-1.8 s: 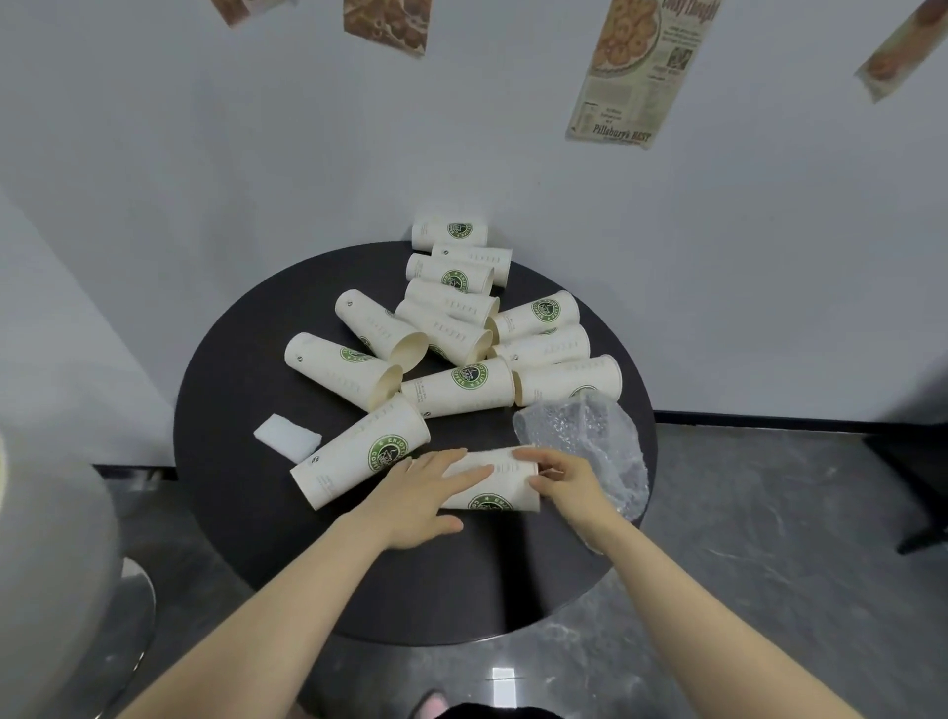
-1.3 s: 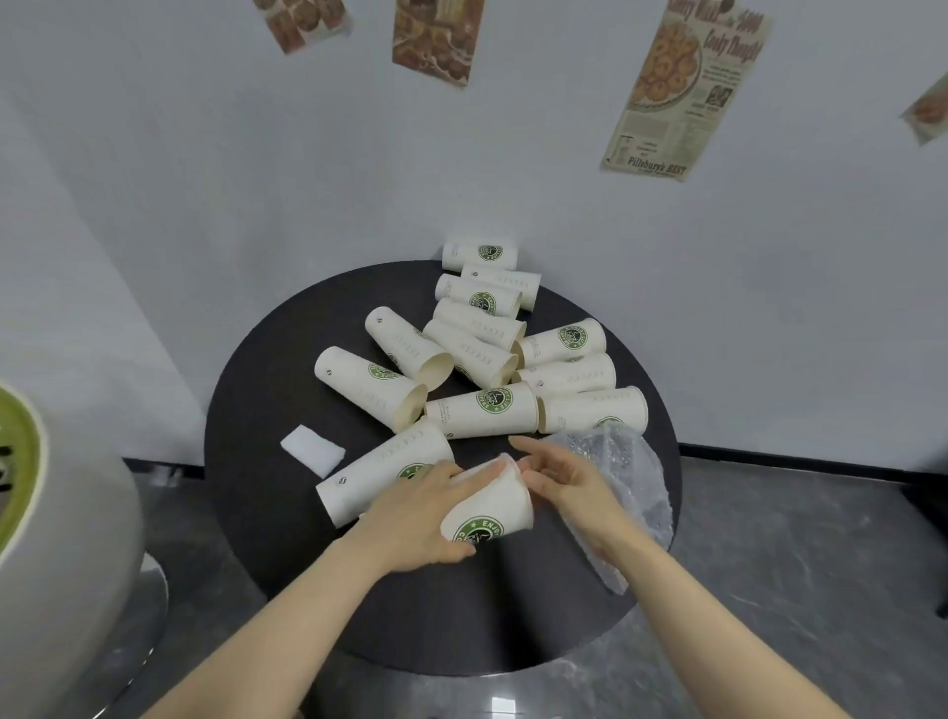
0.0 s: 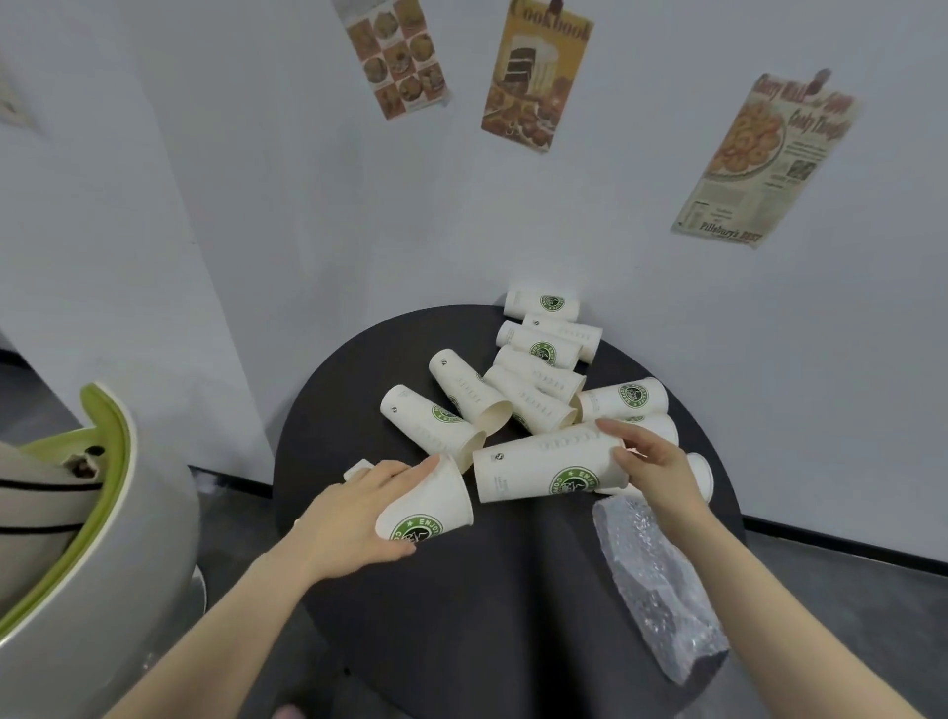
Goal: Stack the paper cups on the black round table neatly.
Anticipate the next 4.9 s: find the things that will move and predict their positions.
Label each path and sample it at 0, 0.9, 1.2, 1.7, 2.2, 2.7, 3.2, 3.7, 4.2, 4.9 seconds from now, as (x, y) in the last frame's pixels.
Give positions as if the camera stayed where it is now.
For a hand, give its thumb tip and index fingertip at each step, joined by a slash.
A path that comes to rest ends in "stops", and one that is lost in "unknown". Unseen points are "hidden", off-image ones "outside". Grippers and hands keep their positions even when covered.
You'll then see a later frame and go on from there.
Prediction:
white paper cup with green logo: (403, 514) (320, 471) (314, 439) (311, 419) (333, 408) (376, 462) (437, 475) (449, 508) (443, 492) (513, 500)
white paper cup with green logo: (551, 464) (378, 463) hidden hidden hidden hidden hidden hidden hidden hidden
white paper cup with green logo: (432, 426) (432, 426) (427, 424) (426, 423) (479, 426) (467, 463) hidden hidden hidden hidden
white paper cup with green logo: (539, 464) (539, 464) (539, 464) (539, 464) (539, 464) (539, 464) (549, 459) (542, 463) (556, 431) (592, 453)
left hand: (421, 538)/(437, 444) (346, 497)/(370, 409) (338, 464)/(363, 385) (335, 441)/(356, 371) (360, 433)/(379, 357) (420, 491)/(446, 401) (487, 485)/(491, 404) (497, 499)/(485, 419) (495, 492)/(494, 408) (595, 484)/(582, 404)
right hand: (610, 450)/(598, 424) (415, 453)/(419, 425) (441, 446)/(449, 419) (442, 434)/(439, 409) (512, 418)/(509, 390) (452, 451)/(446, 425) (593, 451)/(584, 434) (589, 453)/(577, 436) (612, 411)/(604, 391) (612, 439)/(607, 418)

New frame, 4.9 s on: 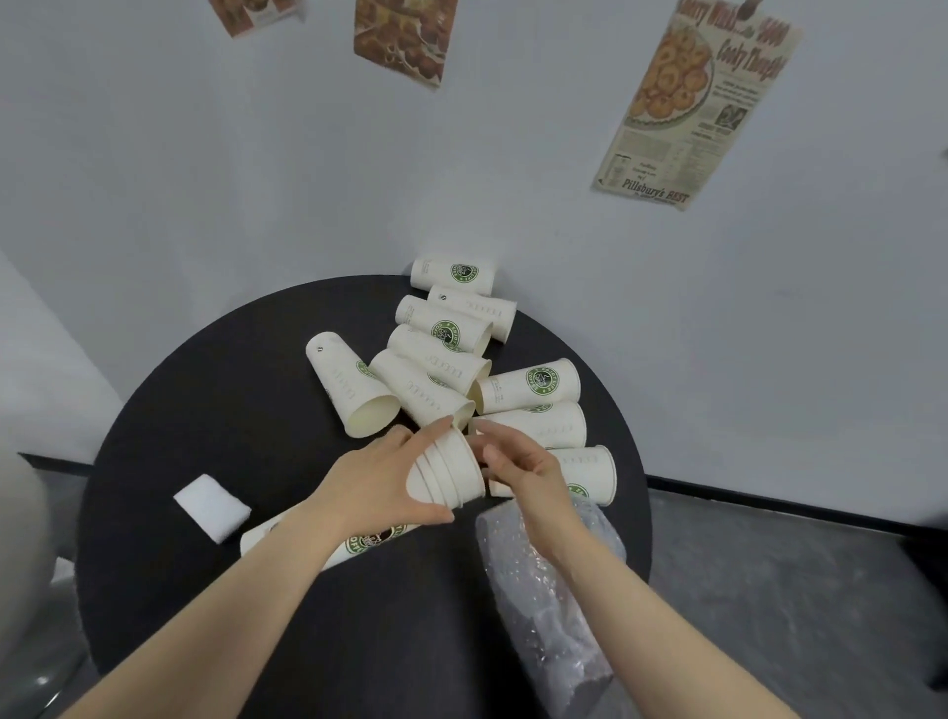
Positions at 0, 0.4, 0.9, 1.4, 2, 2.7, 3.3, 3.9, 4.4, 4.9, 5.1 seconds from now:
white paper cup with green logo: (348, 537) (360, 544) (360, 535) (353, 536) (368, 549) (352, 549) (322, 570) (273, 633) (331, 597) (359, 503) (367, 491)
white paper cup with green logo: (570, 474) (550, 475) (567, 461) (539, 431) (490, 468) hidden hidden hidden hidden hidden hidden
white paper cup with green logo: (536, 427) (536, 427) (536, 427) (536, 427) (536, 427) (528, 436) (548, 437) (452, 510) (472, 489) hidden hidden
left hand: (456, 509)/(450, 408) (466, 511)/(461, 413) (469, 510)/(465, 412) (461, 511)/(461, 410) (475, 521)/(475, 416) (453, 501)/(442, 407) (436, 529)/(432, 424) (409, 598)/(414, 465) (454, 548)/(448, 436) (457, 452)/(437, 364) (458, 443)/(437, 357)
right hand: (481, 452)/(474, 427) (607, 475)/(600, 452) (617, 449)/(612, 430) (602, 412)/(597, 394) (494, 468)/(480, 450) (568, 439)/(561, 419) (610, 440)/(604, 409) (470, 525)/(458, 487) (476, 488)/(463, 455) (568, 391)/(561, 364) (570, 393)/(555, 367)

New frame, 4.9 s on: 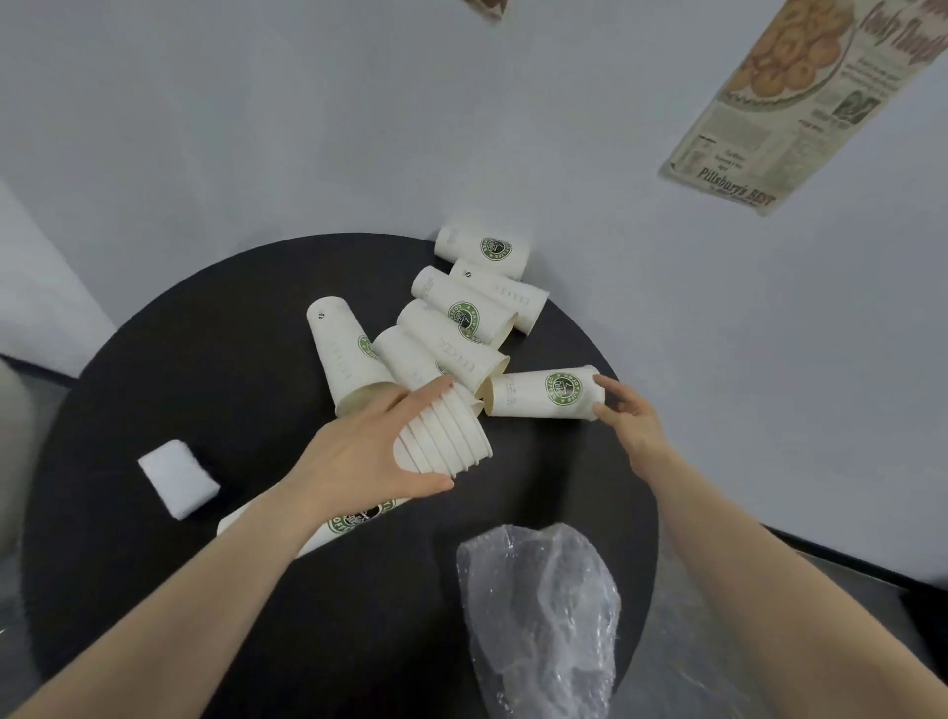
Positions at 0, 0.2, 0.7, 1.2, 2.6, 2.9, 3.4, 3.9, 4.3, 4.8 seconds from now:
white paper cup with green logo: (329, 525) (341, 511) (348, 543) (280, 592) (147, 615) (41, 637) outside outside outside outside
white paper cup with green logo: (545, 393) (546, 394) (583, 405) (544, 447) (357, 485) hidden hidden hidden hidden hidden
white paper cup with green logo: (350, 353) (350, 353) (350, 353) (350, 353) (350, 353) (350, 353) (343, 377) (342, 416) (300, 476) (283, 479)
left hand: (454, 479)/(447, 369) (458, 466)/(449, 360) (466, 500)/(462, 394) (417, 543)/(420, 426) (336, 552)/(320, 429) (244, 518)/(205, 404) (182, 549)/(135, 431) (159, 579)/(129, 446) (160, 615)/(154, 463) (214, 569)/(211, 429)
right hand: (593, 409)/(591, 377) (594, 409)/(583, 377) (639, 413)/(634, 385) (615, 443)/(608, 413) (368, 466)/(365, 432) (336, 406)/(336, 374) (339, 405)/(344, 377) (378, 436)/(374, 394) (293, 501)/(274, 465) (234, 502)/(221, 462)

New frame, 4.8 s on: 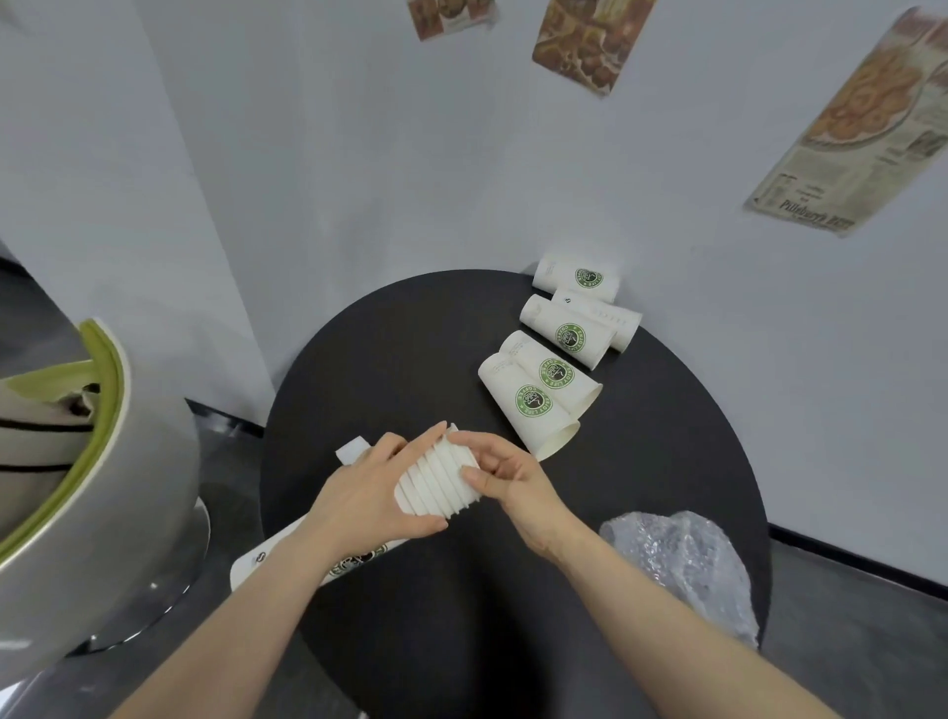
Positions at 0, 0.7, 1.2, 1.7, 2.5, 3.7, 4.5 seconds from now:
white paper cup with green logo: (318, 556) (341, 516) (349, 514) (363, 501) (370, 502) (367, 506) (378, 502)
white paper cup with green logo: (527, 405) (534, 387) (558, 426) (557, 426) (532, 427) hidden hidden
white paper cup with green logo: (551, 374) (551, 374) (551, 374) (551, 374) (551, 374) (601, 445) (544, 455)
left hand: (449, 520)/(441, 413) (466, 499)/(464, 404) (482, 506)/(479, 419) (495, 492)/(494, 405) (502, 499)/(494, 423) (496, 492)/(494, 423) (515, 505)/(511, 413)
right hand: (461, 468)/(450, 437) (553, 436)/(560, 408) (621, 447)/(613, 417) (601, 441)/(593, 414) (570, 422)/(582, 396) (656, 444)/(655, 416) (547, 455)/(537, 433)

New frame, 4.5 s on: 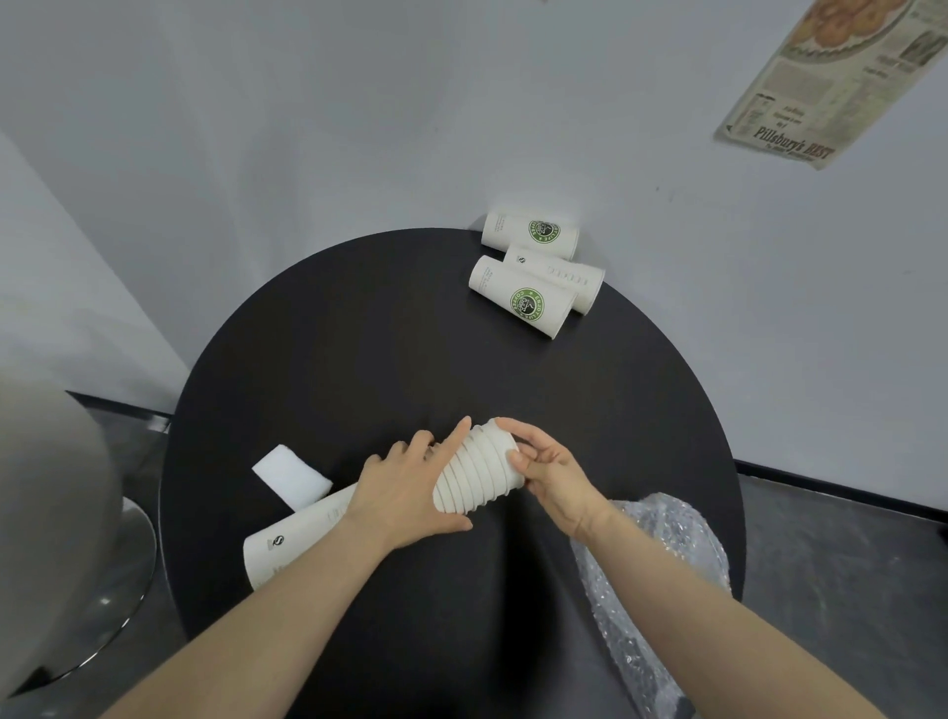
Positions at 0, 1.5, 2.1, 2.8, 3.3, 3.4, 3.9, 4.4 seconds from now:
white paper cup with green logo: (308, 538) (335, 514) (324, 524) (338, 511) (344, 483) stops
white paper cup with green logo: (521, 297) (569, 369) (553, 435) (521, 410) hidden hidden hidden hidden
white paper cup with green logo: (557, 277) (557, 277) (557, 277) (557, 277) (557, 277) (549, 274) (541, 286) (582, 359)
left hand: (474, 515)/(461, 410) (490, 485)/(488, 402) (481, 498)/(482, 412) (501, 465)/(497, 381) (500, 445)/(492, 367) stops
right hand: (506, 455)/(495, 426) (622, 377)/(623, 350) (583, 432)/(571, 406) (580, 370)/(582, 342) (583, 297)/(589, 270) (580, 299)/(584, 272) (566, 325)/(561, 308) (639, 375)/(635, 346)

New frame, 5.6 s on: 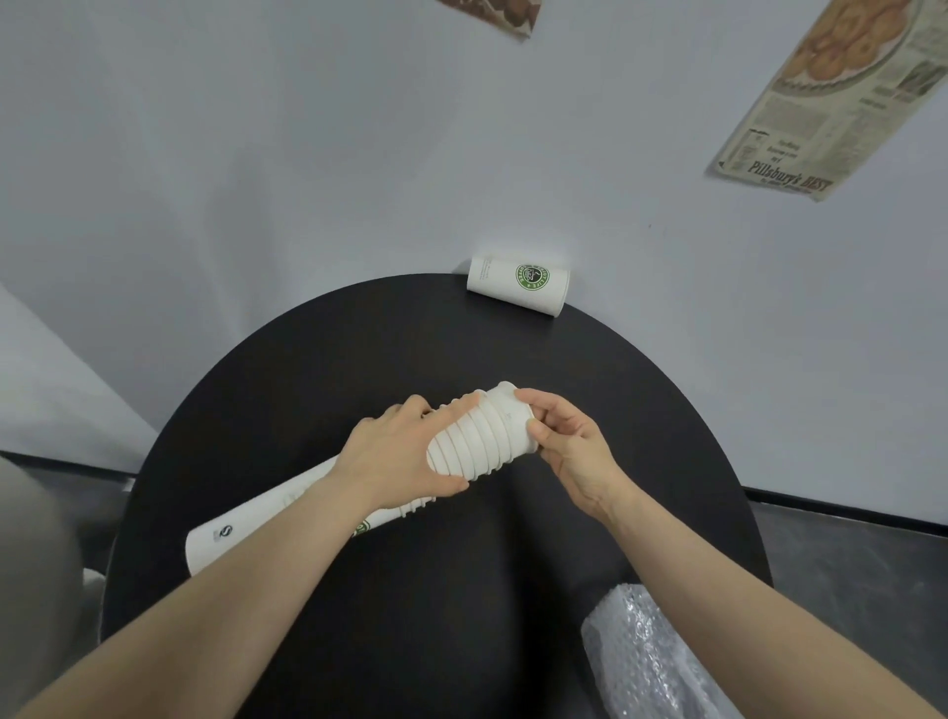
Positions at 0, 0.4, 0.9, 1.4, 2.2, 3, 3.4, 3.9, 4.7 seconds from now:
white paper cup with green logo: (274, 519) (286, 445) (298, 429) (299, 422) (293, 431) (195, 457) (157, 488) (252, 562) (281, 588)
white paper cup with green logo: (512, 418) (495, 394) hidden hidden hidden hidden hidden hidden hidden
white paper cup with green logo: (518, 280) (518, 280) (518, 280) (516, 281) (548, 338) (555, 381) (510, 402) (507, 334) (368, 400)
left hand: (470, 473)/(474, 380) (453, 435)/(466, 355) (454, 438)/(473, 364) (454, 437)/(465, 359) (459, 437)/(468, 361) (401, 441)/(424, 327) (390, 486)/(428, 345) (432, 480)/(428, 300) (333, 436)/(378, 356)
right hand: (526, 425)/(515, 399) (507, 399)/(498, 373) (564, 325)/(565, 293) (549, 311)/(551, 282) (600, 349)/(601, 317) (633, 392)/(631, 345) (550, 422)/(548, 360) (451, 460)/(562, 374) (366, 484)/(464, 400)

